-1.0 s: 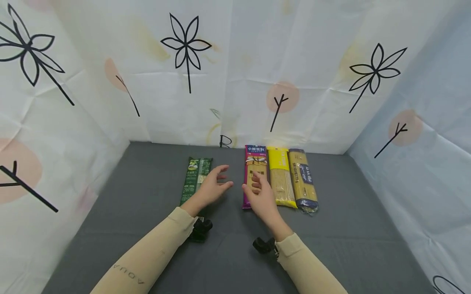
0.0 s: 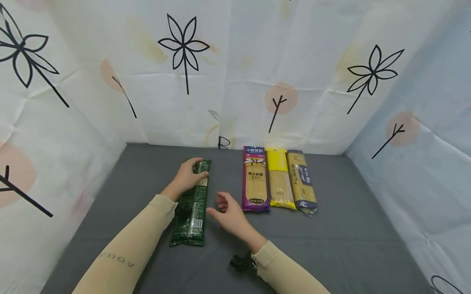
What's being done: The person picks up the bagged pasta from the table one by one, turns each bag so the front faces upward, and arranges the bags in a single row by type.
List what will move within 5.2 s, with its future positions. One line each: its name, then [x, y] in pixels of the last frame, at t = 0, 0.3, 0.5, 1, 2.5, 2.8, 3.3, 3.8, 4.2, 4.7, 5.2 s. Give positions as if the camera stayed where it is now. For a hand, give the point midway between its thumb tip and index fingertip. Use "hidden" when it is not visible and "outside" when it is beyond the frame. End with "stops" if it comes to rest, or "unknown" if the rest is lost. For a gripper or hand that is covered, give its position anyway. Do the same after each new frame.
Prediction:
green pasta bag with red front label: [191, 201] [191, 201] [191, 201] [190, 202] [190, 203] [197, 198] [203, 193] [205, 192] [210, 189] [216, 178] [212, 176]
left hand: [204, 166] [201, 167] [200, 167] [197, 167] [194, 162] [190, 154] [193, 151] [193, 150] [196, 150] [198, 146] [193, 150]
right hand: [211, 201] [202, 206] [200, 208] [198, 210] [198, 210] [202, 202] [211, 197] [215, 198] [220, 196] [225, 193] [216, 197]

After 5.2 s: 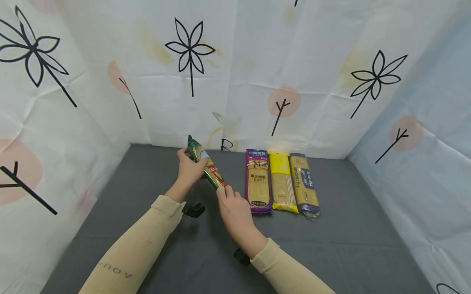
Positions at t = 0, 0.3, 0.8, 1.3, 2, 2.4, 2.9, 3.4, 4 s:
green pasta bag with red front label: [216, 177] [214, 179] [214, 181] [213, 184] [216, 186] [226, 186] [231, 182] stops
left hand: [196, 152] [195, 153] [198, 154] [200, 151] [212, 159] [223, 181] [226, 181] [224, 190] [224, 190]
right hand: [220, 198] [217, 200] [213, 202] [224, 196] [224, 199] [232, 190] [236, 184] [228, 196] [229, 198]

